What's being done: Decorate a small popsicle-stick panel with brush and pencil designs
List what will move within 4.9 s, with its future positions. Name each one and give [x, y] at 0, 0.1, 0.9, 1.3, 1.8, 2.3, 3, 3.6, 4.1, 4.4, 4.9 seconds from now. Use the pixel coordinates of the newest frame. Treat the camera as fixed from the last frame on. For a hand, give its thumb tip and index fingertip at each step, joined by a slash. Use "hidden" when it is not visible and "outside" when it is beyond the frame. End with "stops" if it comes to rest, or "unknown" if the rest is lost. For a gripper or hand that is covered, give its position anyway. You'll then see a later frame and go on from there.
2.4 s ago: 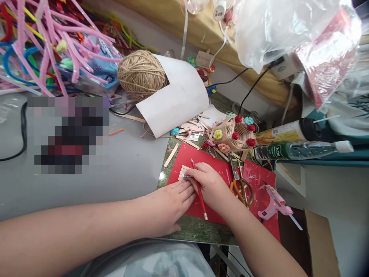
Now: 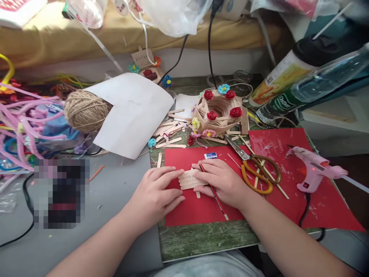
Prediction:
red pencil: [213, 192] [213, 191] [220, 187] [219, 188] [217, 187] [220, 187] [220, 187] [218, 172] [213, 172] stops
left hand: [180, 194]/[183, 189] [181, 194]/[183, 185] [183, 187]/[181, 178] [183, 187]/[180, 178] [184, 187]/[181, 178] [184, 188]/[180, 178] [184, 188]/[180, 177] [176, 188]/[182, 174] stops
right hand: [197, 188]/[192, 177] [196, 189]/[191, 177] [191, 181]/[192, 189] [191, 181]/[190, 188] [191, 182]/[190, 189] [191, 182]/[189, 188] [192, 181]/[190, 187] [190, 180]/[192, 184] [185, 175]/[192, 183] stops

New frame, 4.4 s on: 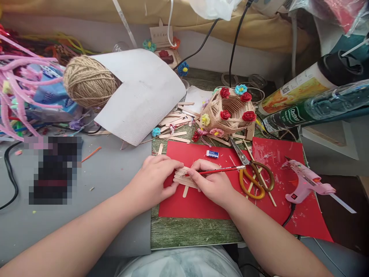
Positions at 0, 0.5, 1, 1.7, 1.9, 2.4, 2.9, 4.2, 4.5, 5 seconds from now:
left hand: [176, 180]/[183, 168] [176, 180]/[183, 168] [176, 180]/[183, 169] [176, 180]/[183, 169] [176, 181]/[183, 169] [175, 181]/[182, 169] [174, 182]/[183, 171] [173, 173]/[185, 169] stops

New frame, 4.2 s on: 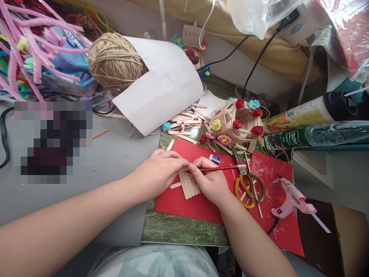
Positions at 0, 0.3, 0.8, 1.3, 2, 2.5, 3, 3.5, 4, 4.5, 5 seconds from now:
red pencil: [216, 168] [216, 170] [216, 168] [215, 168] [225, 171] [230, 193] [221, 182] [217, 182] stops
left hand: [177, 169]/[189, 168] [176, 169]/[188, 168] [176, 169]/[188, 168] [176, 169]/[189, 167] [179, 178]/[192, 164] [181, 184]/[194, 169] stops
right hand: [190, 166]/[193, 174] [189, 166]/[192, 174] [190, 166]/[192, 174] [189, 167]/[193, 175] [199, 167]/[201, 177] [202, 183]/[199, 185] [194, 176]/[194, 182] [192, 176]/[192, 184] stops

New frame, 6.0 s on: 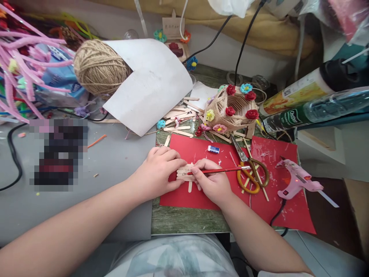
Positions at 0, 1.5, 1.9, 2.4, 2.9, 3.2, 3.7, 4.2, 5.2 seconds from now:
red pencil: [219, 171] [219, 186] [218, 186] [220, 187] [219, 187] [220, 185] [219, 186] [219, 185] [225, 193]
left hand: [182, 177]/[185, 168] [183, 177]/[177, 170] [183, 177]/[177, 169] [183, 177]/[179, 169] [183, 177]/[179, 169] [183, 177]/[179, 169] [183, 177]/[178, 169] stops
right hand: [193, 168]/[195, 175] [192, 176]/[190, 183] [192, 175]/[190, 183] [195, 174]/[192, 182] [194, 175]/[191, 182] [194, 174]/[191, 182] [194, 175]/[191, 182] [193, 175]/[193, 186] [199, 179]/[198, 178]

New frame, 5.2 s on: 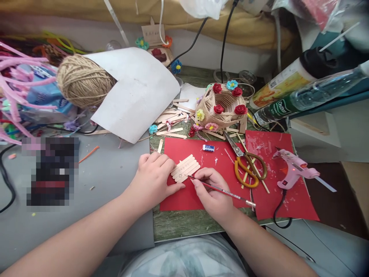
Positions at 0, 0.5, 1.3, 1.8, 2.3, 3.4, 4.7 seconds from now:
red pencil: [222, 191] [214, 202] [211, 201] [211, 200] [217, 191] [216, 194] [219, 195]
right hand: [195, 180]/[194, 179] [190, 188]/[193, 188] [188, 187]/[190, 187] [188, 187]/[190, 186] [194, 181]/[196, 180] [192, 182]/[195, 183] [194, 183]/[199, 186]

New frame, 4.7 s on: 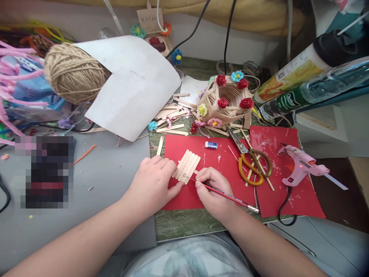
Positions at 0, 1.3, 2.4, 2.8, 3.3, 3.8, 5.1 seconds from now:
popsicle-stick panel: [186, 166] [190, 167] [204, 166] [203, 169] [190, 173] [188, 170] [191, 167]
red pencil: [224, 195] [238, 178] [239, 181] [241, 183] [253, 164] [236, 166] [231, 179]
left hand: [180, 180]/[172, 178] [180, 178]/[182, 159] [168, 153]/[167, 154] [195, 163]/[186, 147] [191, 184]/[197, 158] [188, 177]/[193, 164] [188, 176]/[193, 163]
right hand: [196, 183]/[202, 185] [220, 162]/[220, 160] [221, 170]/[221, 161] [221, 175]/[219, 162] [237, 158]/[218, 159] [216, 159]/[213, 167] [203, 171]/[203, 172]

